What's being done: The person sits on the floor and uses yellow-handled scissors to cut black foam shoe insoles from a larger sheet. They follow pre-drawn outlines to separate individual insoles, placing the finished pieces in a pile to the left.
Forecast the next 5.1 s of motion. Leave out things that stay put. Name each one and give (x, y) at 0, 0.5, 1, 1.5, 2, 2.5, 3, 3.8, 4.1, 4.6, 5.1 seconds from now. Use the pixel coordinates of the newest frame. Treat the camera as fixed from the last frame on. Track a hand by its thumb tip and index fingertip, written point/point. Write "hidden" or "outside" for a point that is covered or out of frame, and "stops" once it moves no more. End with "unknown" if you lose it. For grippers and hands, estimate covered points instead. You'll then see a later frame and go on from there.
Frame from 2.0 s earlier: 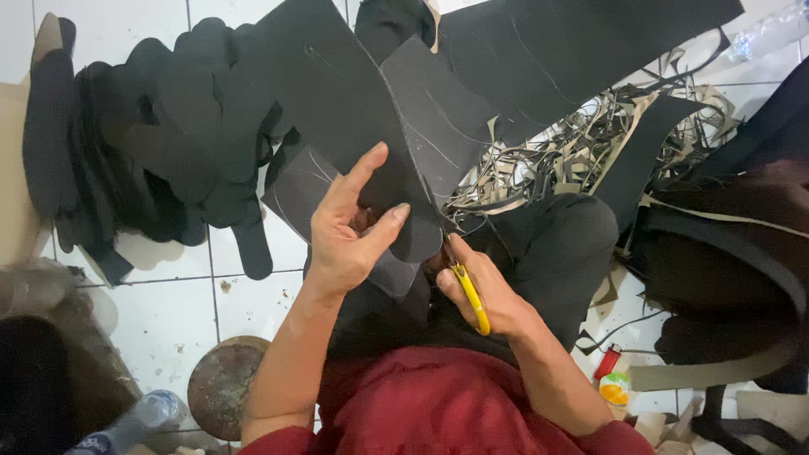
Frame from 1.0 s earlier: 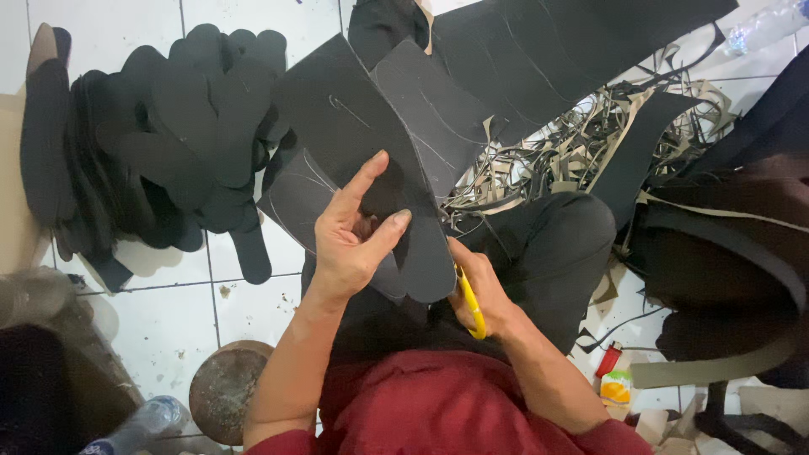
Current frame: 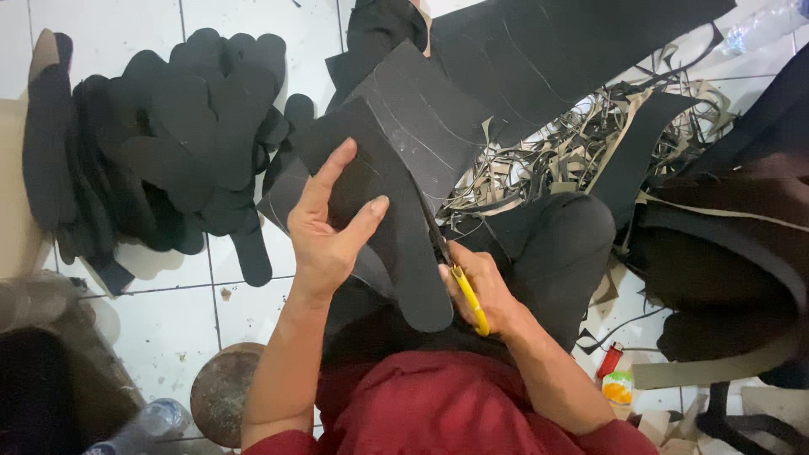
yellow-handled scissors: (454, 267) (462, 260) (465, 261) (471, 257) (472, 249) (480, 256) (485, 262) (456, 256) (464, 257) (463, 258) (448, 260)
black foam insole: (389, 215) (409, 234) (395, 241) (404, 262) (401, 273) (374, 278) (345, 279) (311, 228) (316, 220) (291, 169) (291, 151)
left hand: (381, 201)/(347, 143) (405, 225)/(380, 165) (395, 231)/(376, 170) (410, 253)/(406, 193) (411, 261)/(421, 207) (391, 267)/(412, 218) (365, 268)/(395, 227) (392, 234)/(399, 208) (397, 241)/(401, 220) (393, 197)/(373, 187) (398, 203)/(358, 171)
right hand: (448, 268)/(446, 276) (454, 259)/(444, 263) (456, 262)/(462, 271) (462, 256)/(459, 263) (456, 252)/(456, 254) (463, 258)/(474, 263) (466, 265)/(483, 271) (443, 262)/(438, 262) (453, 255)/(441, 261) (451, 256)/(445, 266) (434, 264)/(427, 263)

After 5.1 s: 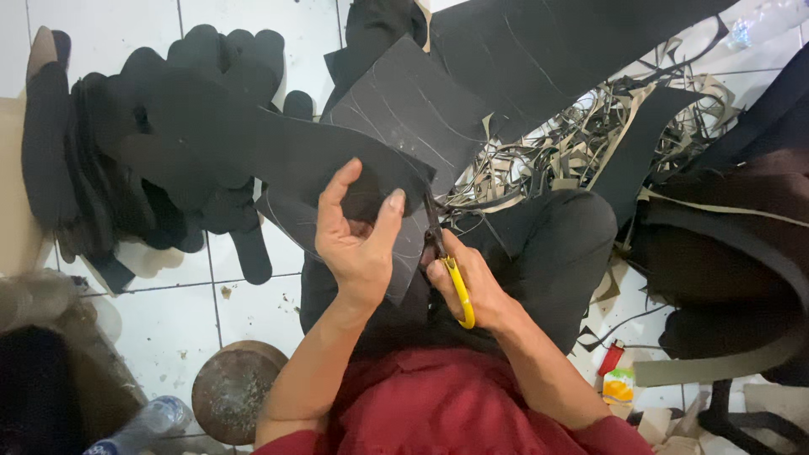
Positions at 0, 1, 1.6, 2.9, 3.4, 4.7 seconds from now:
yellow-handled scissors: (447, 259) (462, 261) (463, 255) (495, 219) (465, 265) (409, 296)
black foam insole: (288, 149) (298, 128) (318, 128) (149, 140) stops
dark foam sheet with insole outlines: (394, 131) (394, 131) (394, 131) (394, 131) (325, 175) (311, 182)
left hand: (397, 202)/(356, 169) (391, 213)/(355, 165) (400, 226)/(372, 175) (229, 242)/(194, 236) (330, 226)/(316, 191) (341, 252)/(306, 205)
right hand: (434, 263)/(426, 262) (452, 259)/(455, 272) (450, 255)/(450, 264) (488, 212)/(475, 233) (454, 267)/(452, 274) (392, 305)/(405, 316)

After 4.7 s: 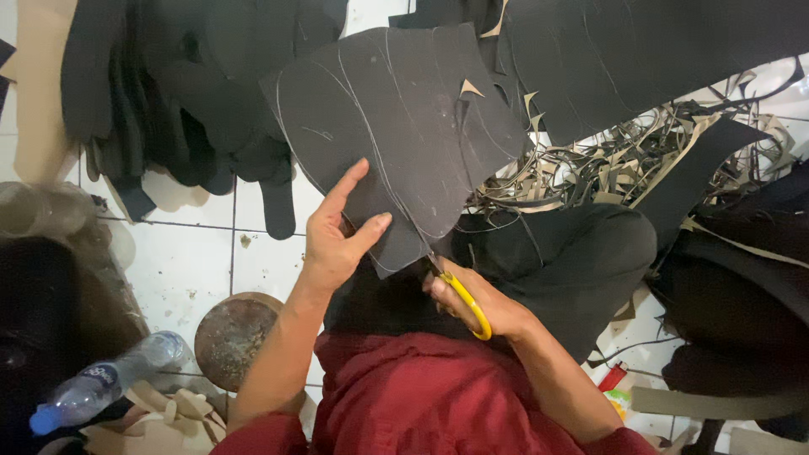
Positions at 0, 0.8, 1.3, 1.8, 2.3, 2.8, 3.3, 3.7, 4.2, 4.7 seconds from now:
yellow-handled scissors: (447, 278) (445, 291) (448, 301) (451, 288) (437, 264) (428, 250) (411, 232) (401, 230) (456, 256) (466, 275)
dark foam sheet with insole outlines: (398, 139) (406, 155) (405, 161) (404, 159) (414, 154) (424, 137) (458, 112) stops
black foam insole with chalk outline: hidden (348, 193) (352, 218) (364, 232) (373, 247) (379, 254) (362, 255) (348, 268) (387, 198) (348, 101)
left hand: (390, 221)/(364, 165) (370, 214)/(343, 160) (358, 214)/(327, 162) (356, 212)/(334, 169) (362, 224)/(332, 169) (366, 232)/(344, 173) (356, 243)/(342, 184) (342, 258)/(334, 196) (382, 226)/(380, 210) (401, 190)/(383, 141)
right hand: (430, 284)/(439, 298) (420, 286)/(424, 303) (413, 308)/(418, 317) (423, 308)/(425, 300) (442, 323)/(427, 260) (416, 255)/(424, 277) (398, 233)/(406, 263) (383, 243)/(402, 264) (426, 266)/(433, 261) (458, 287)/(445, 279)

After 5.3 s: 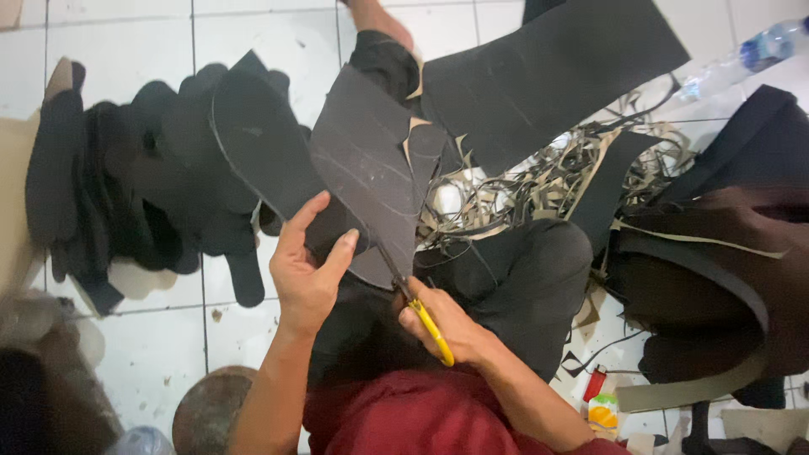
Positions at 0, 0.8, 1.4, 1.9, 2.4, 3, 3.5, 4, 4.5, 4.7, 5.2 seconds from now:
yellow-handled scissors: (413, 302) (419, 301) (422, 300) (426, 300) (418, 299) (423, 298) (428, 294) (431, 299) (458, 325) (458, 330) (450, 336)
black foam insole with chalk outline: (291, 171) (297, 178) (300, 175) (301, 173) (313, 167) (316, 174) (335, 184) (334, 194) (364, 218) stops
left hand: (351, 238)/(322, 200) (363, 238)/(336, 196) (369, 245)/(334, 202) (367, 242)/(334, 198) (361, 242)/(330, 196) (340, 235)/(336, 211) (365, 244)/(341, 195) (339, 224)/(334, 199) (373, 242)/(351, 193) (377, 242)/(354, 193) (369, 241)/(349, 194)
right hand: (398, 318)/(402, 310) (405, 312)/(408, 310) (406, 306)/(409, 306) (415, 303)/(421, 314) (405, 309)/(404, 305) (413, 302)/(419, 312) (412, 295)/(409, 296) (415, 300)/(420, 312) (423, 312)/(412, 297) (432, 319)/(422, 304) (420, 315)/(411, 297)

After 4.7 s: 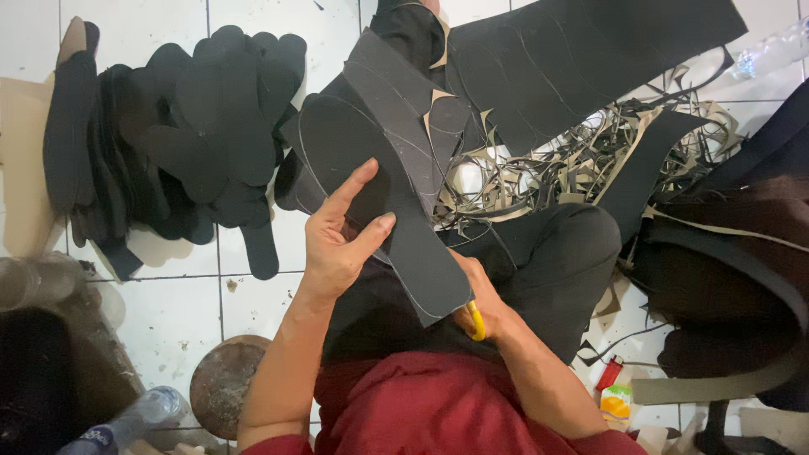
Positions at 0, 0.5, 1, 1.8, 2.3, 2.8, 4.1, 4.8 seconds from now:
yellow-handled scissors: (474, 315) (465, 320) (474, 326) (460, 263) (456, 265) (462, 260) (486, 259) (463, 247)
black foam insole with chalk outline: (382, 197) (380, 200) (395, 212) (409, 239) (398, 245) (399, 264) (356, 278) (340, 164)
left hand: (395, 221)/(372, 168) (386, 219)/(367, 169) (403, 226)/(386, 180) (407, 234)/(390, 183) (395, 230)/(379, 180) (403, 247)/(397, 197) (374, 261)/(394, 218) (396, 236)/(386, 226)
right hand: (447, 302)/(437, 286) (435, 297)/(426, 278) (427, 278)/(421, 285) (446, 257)/(435, 260) (445, 266)/(444, 271) (449, 256)/(449, 264) (470, 260)/(483, 266) (446, 244)/(439, 263)

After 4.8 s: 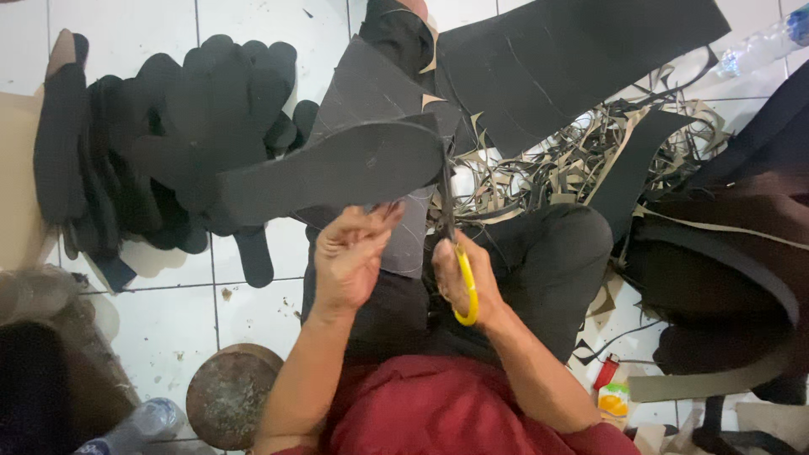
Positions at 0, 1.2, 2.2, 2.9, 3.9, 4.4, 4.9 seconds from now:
yellow-handled scissors: (456, 250) (462, 261) (446, 264) (451, 259) (445, 263) (449, 265) (452, 262)
black foam insole with chalk outline: (331, 171) (315, 176) (307, 145) (332, 143) (356, 171) (358, 174) (384, 196)
left hand: (389, 241)/(378, 231) (388, 218)/(368, 184) (397, 221)/(364, 181) (405, 236)/(384, 189) (386, 222)/(361, 172) (382, 227)/(359, 172) (406, 247)/(387, 189)
right hand: (439, 248)/(433, 267) (450, 256)/(443, 269) (432, 265)/(431, 266) (438, 266)/(436, 262) (429, 270)/(436, 266) (437, 265)/(448, 278) (438, 261)/(432, 264)

